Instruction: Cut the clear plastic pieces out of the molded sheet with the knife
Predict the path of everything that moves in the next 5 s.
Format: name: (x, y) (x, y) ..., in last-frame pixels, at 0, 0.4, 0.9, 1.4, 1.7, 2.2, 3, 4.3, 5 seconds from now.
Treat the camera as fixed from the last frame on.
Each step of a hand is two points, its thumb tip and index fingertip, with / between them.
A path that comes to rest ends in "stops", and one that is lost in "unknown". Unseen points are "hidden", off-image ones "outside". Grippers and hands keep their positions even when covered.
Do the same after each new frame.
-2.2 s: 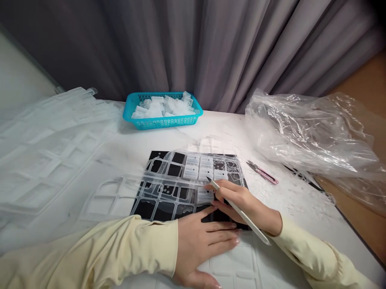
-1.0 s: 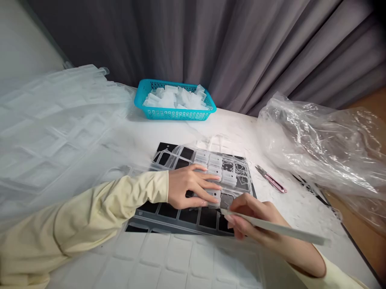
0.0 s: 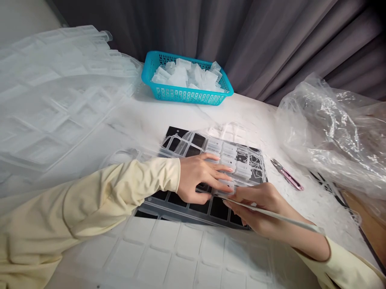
white craft knife: (271, 214) (273, 211) (280, 213) (288, 217) (290, 218) (290, 219) (286, 218) (245, 142) (221, 155)
small clear plastic piece: (224, 189) (224, 189) (224, 189) (224, 189) (224, 189) (224, 189) (229, 173) (219, 185) (219, 185)
left hand: (209, 196)/(232, 194) (213, 208)/(241, 178) (214, 206)/(238, 193) (214, 205)/(236, 192) (232, 204)/(241, 181) (235, 208)/(243, 186) (238, 171)/(233, 177) (248, 260)/(249, 200) (251, 251)/(249, 204)
right hand: (231, 203)/(239, 219) (233, 202)/(247, 220) (241, 203)/(258, 222) (249, 206)/(263, 223) (250, 207)/(264, 224) (249, 207)/(275, 218) (248, 207)/(276, 217) (233, 170)/(232, 168) (211, 178)/(216, 180)

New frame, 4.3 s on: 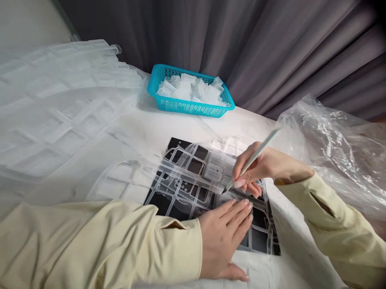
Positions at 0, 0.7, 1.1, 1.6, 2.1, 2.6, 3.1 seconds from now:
white craft knife: (251, 160) (225, 170) (224, 173) (231, 175) (235, 171) (238, 166) (239, 163)
left hand: (252, 286)/(253, 218) (255, 276)/(252, 221) (251, 277)/(249, 220) (253, 277)/(249, 219) (252, 278)/(250, 220) (250, 274)/(250, 220) (247, 276)/(249, 220)
right hand: (239, 188)/(237, 186) (214, 194)/(220, 196) (215, 196)/(221, 201) (218, 199)/(220, 205) (221, 195)/(223, 201) (222, 192)/(225, 196) (224, 191)/(223, 192)

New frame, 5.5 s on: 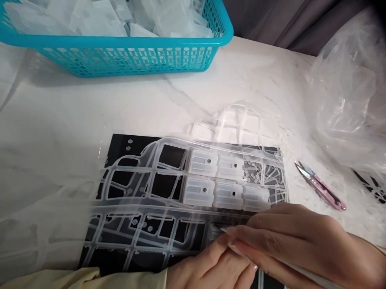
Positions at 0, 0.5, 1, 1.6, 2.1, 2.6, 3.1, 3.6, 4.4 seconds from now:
white craft knife: (289, 265) (294, 270) (353, 244) (322, 256) (307, 252) (297, 251) outside (240, 260) (309, 257)
clear molded plastic grid sheet: (181, 253) (181, 253) (181, 253) (196, 267) (196, 277) (193, 270) (189, 262) (180, 258) (186, 260)
small clear plastic piece: (218, 234) (218, 234) (225, 239) (223, 231) (222, 216) (217, 211) (233, 188) (227, 182) hidden
right hand: outside/(218, 255) (290, 284)/(243, 249) (281, 231)/(268, 232) (285, 258)/(279, 265) (270, 259)/(279, 271) (264, 260)/(270, 270) outside (232, 249)/(236, 251) (283, 239)/(286, 251)

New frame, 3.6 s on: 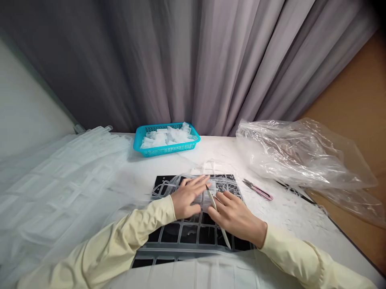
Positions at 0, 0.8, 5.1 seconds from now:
white craft knife: (218, 217) (241, 205) (231, 213)
clear molded plastic grid sheet: (192, 234) (195, 237) (214, 231)
left hand: (205, 206)/(214, 185) (212, 226)/(215, 186) unknown
right hand: (212, 209)/(217, 215) (229, 199)/(236, 209) (220, 213)/(218, 207)

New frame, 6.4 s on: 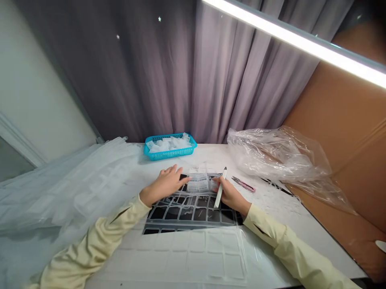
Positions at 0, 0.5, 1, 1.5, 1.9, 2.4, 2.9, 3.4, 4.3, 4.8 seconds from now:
white craft knife: (220, 189) (224, 190) (231, 183) (232, 183) (231, 185) (230, 185) (230, 185) (231, 185) (221, 203) (220, 203)
small clear plastic piece: hidden (210, 191) (210, 191) hidden hidden hidden hidden (205, 180) (206, 188) (206, 184)
left hand: (192, 180)/(191, 175) (183, 174)/(173, 177) (205, 194)/(213, 180) (212, 195)/(220, 189) (212, 195)/(215, 191) (212, 192)/(215, 191) (211, 184)/(215, 182) (209, 174)/(209, 177) (211, 216)/(215, 209) (213, 226)/(221, 208)
right hand: (216, 190)/(213, 184) (214, 195)/(220, 190) (216, 184)/(222, 193) (216, 182)/(221, 191) (216, 185)/(222, 195) (218, 188)/(223, 194) (218, 188)/(224, 194) (218, 188)/(224, 193) (211, 192)/(210, 194) (209, 191)/(210, 196)

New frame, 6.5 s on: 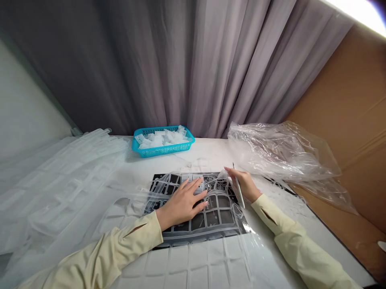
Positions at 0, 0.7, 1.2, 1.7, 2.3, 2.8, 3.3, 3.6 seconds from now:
white craft knife: (239, 186) (245, 182) (270, 176) (251, 185) (238, 181) (223, 165) (182, 127) (227, 163)
small clear plastic piece: (223, 174) (230, 173) (250, 163) (210, 181) (209, 193) (197, 176) (173, 133) hidden
left hand: (206, 204)/(209, 193) (207, 208)/(212, 193) (206, 208)/(212, 196) (203, 207)/(210, 197) (202, 206)/(208, 198) (203, 206)/(209, 198) (205, 213)/(212, 193) (195, 193)/(200, 188)
right hand: (229, 179)/(220, 172) (235, 171)/(239, 177) (255, 161)/(261, 167) (211, 175)/(230, 175) (206, 191)/(220, 183) (195, 169)/(208, 168) (172, 125)/(173, 127) (209, 161)/(208, 177)

